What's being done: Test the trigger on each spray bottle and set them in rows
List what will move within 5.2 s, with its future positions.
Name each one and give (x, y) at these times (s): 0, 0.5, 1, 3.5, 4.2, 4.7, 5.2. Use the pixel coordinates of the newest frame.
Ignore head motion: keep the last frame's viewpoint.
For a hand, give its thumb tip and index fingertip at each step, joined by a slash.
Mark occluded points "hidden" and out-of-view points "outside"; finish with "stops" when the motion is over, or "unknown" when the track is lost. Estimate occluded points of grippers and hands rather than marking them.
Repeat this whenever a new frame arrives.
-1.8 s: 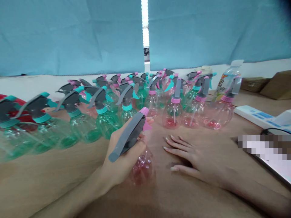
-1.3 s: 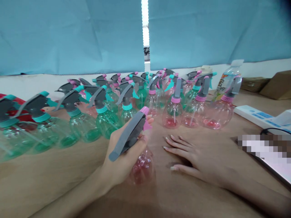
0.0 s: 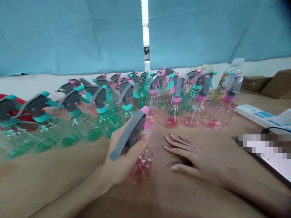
pink spray bottle with grey trigger head: (139, 151) (139, 152) hidden (136, 166) (134, 182) (145, 182) (152, 164)
left hand: (146, 134)/(150, 124) (145, 137)/(149, 134) unknown

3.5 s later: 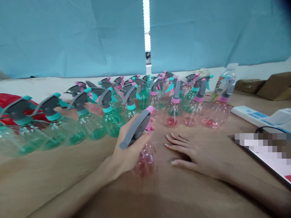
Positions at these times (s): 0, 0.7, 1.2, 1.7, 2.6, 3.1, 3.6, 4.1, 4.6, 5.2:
pink spray bottle with grey trigger head: (144, 147) (142, 159) (151, 160) (155, 149) (150, 122) (149, 115) (156, 109) stops
pink spray bottle with grey trigger head: (174, 108) (174, 108) (174, 108) (174, 108) (174, 108) (174, 108) (174, 108) (173, 107) (177, 112) (176, 142)
left hand: (148, 134)/(148, 133) (150, 131)/(148, 134) (158, 126)/(162, 115) (167, 120)/(166, 112) (148, 172)/(156, 156) (149, 174)/(156, 157) (151, 167)/(156, 154) (162, 153)/(167, 144) (166, 146)/(171, 139) (188, 134)/(179, 111)
right hand: (174, 165)/(166, 145) (173, 167)/(165, 145) (165, 168)/(160, 136) (149, 163)/(159, 138) (150, 129)/(159, 116) (150, 122)/(158, 111) (163, 121)/(168, 108) (170, 110)/(177, 99) (172, 114)/(181, 112) (164, 159)/(172, 140)

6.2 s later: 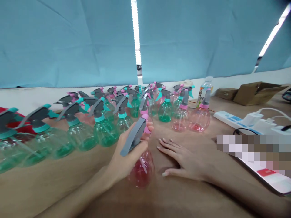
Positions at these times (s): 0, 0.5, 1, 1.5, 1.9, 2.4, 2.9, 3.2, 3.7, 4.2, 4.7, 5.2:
left hand: (144, 141)/(151, 129) (147, 143)/(152, 125) (143, 146)/(152, 137) (145, 143)/(148, 132) (146, 142)/(152, 127) (146, 140)/(151, 128) (147, 141)/(149, 136) (146, 141)/(152, 132) (145, 141)/(150, 135) (143, 141)/(144, 139) (145, 139)/(149, 132) (146, 139)/(147, 135)

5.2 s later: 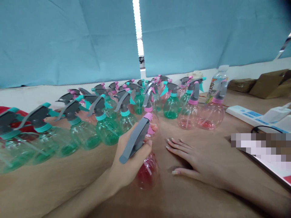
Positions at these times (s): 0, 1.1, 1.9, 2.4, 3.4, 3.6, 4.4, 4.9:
left hand: (151, 142)/(153, 137) (151, 142)/(155, 134) (148, 143)/(151, 138) (149, 142)/(148, 143) (149, 143)/(154, 131) (149, 145)/(151, 142) (148, 143)/(151, 136) (149, 141)/(149, 138)

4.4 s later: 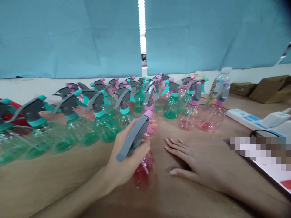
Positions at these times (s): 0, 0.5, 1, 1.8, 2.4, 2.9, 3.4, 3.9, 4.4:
left hand: (147, 142)/(151, 135) (148, 140)/(149, 137) (147, 141)/(148, 135) (148, 142)/(157, 132) (146, 146)/(155, 138) (144, 142)/(150, 136) stops

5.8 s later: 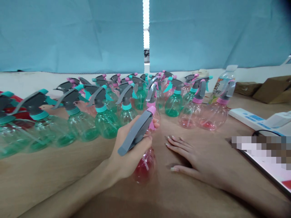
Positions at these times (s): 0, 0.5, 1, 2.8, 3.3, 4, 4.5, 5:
pink spray bottle with grey trigger head: (142, 148) (141, 149) (143, 146) (141, 149) (145, 146) (179, 129) (176, 120) (172, 112)
left hand: (148, 138)/(155, 132) (147, 140)/(154, 138) (149, 136)/(158, 126) (148, 138)/(155, 134) (153, 131)/(156, 125) (197, 113)/(190, 105) (175, 138)/(174, 120) (169, 160)/(173, 148)
right hand: (172, 170)/(166, 145) (172, 171)/(166, 145) (172, 170)/(167, 145) (173, 170)/(166, 144) (172, 170)/(166, 144) (175, 143)/(180, 129) (176, 126)/(179, 115) (169, 118)/(176, 107)

